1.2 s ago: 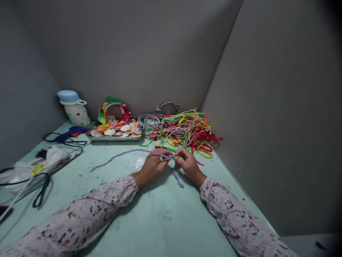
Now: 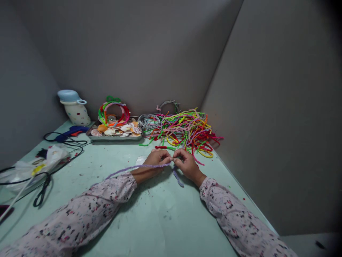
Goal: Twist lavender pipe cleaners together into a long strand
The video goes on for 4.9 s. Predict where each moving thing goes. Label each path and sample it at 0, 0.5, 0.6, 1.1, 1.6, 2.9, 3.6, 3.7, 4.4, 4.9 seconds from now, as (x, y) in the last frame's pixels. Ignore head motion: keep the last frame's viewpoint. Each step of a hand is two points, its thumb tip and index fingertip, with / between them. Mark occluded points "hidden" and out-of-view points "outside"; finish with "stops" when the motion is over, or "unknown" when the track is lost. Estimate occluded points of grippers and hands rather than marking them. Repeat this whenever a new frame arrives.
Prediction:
lavender pipe cleaner strand: (149, 166) (149, 168) (149, 169) (149, 173) (149, 177) (147, 180) (147, 182) stops

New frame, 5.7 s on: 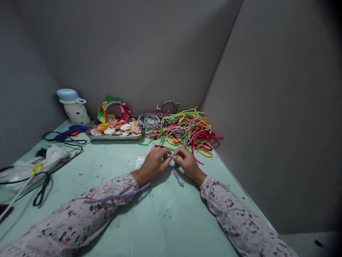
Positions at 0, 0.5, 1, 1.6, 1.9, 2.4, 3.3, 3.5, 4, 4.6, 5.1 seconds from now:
lavender pipe cleaner strand: (146, 186) (146, 186) (146, 186) (146, 186) (146, 186) (146, 186) (150, 176) (153, 170) (160, 151) stops
left hand: (170, 158)/(171, 157) (170, 159)/(171, 159) (170, 159)/(171, 158) (169, 158)/(172, 158) (169, 159)/(171, 159) (169, 159)/(172, 159) (162, 148)/(163, 144) (163, 152)/(163, 149) (174, 157)/(178, 157) (174, 156)/(174, 160) (173, 154)/(171, 161)
right hand: (175, 157)/(175, 157) (174, 157)/(175, 157) (174, 157)/(175, 157) (174, 157)/(175, 157) (174, 157)/(175, 157) (174, 157)/(175, 157) (178, 153)/(179, 154) (183, 149)/(183, 149) (183, 150)/(182, 150) (177, 155)/(176, 155) (176, 156)/(175, 157)

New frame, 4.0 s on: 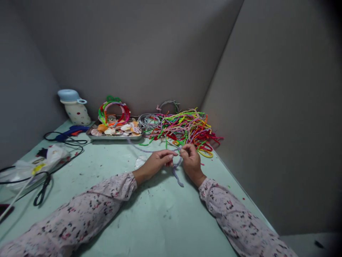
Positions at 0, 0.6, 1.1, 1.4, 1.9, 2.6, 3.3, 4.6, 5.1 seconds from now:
left hand: (174, 157)/(178, 157) (174, 156)/(174, 160) (173, 154)/(172, 161) (172, 155)/(170, 161) (171, 155)/(170, 159) (172, 155)/(169, 159) (171, 155)/(170, 159) (170, 155)/(170, 157) (159, 146)/(161, 148)
right hand: (183, 150)/(183, 150) (177, 155)/(176, 155) (176, 156)/(175, 157) (175, 156)/(175, 157) (175, 157)/(173, 157) (175, 157)/(173, 157) (175, 157)/(174, 157) (174, 157)/(170, 154) (176, 156)/(172, 153)

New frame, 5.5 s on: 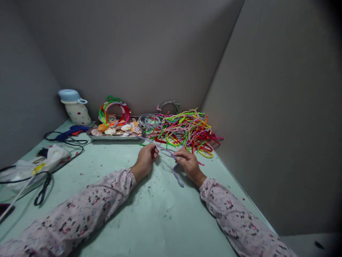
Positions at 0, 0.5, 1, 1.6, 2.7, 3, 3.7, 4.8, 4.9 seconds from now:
lavender pipe cleaner strand: (160, 148) (160, 148) (160, 146) (158, 146) (156, 141) (154, 142) (150, 151) (149, 162) (149, 162)
left hand: (156, 144)/(157, 149) (155, 144)/(155, 148) (158, 145)/(160, 147) (171, 156)/(173, 157) stops

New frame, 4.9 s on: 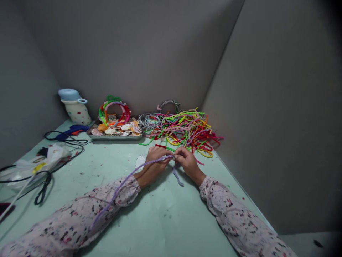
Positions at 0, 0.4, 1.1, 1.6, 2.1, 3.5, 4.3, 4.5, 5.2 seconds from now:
lavender pipe cleaner strand: (150, 163) (152, 172) (152, 176) (152, 175) (150, 171) (149, 184) (150, 185) stops

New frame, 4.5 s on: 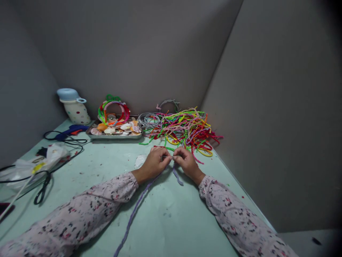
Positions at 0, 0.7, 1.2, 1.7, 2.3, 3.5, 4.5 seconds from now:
lavender pipe cleaner strand: (150, 186) (149, 186) (149, 186) (149, 188) (149, 188) (144, 187) (172, 156)

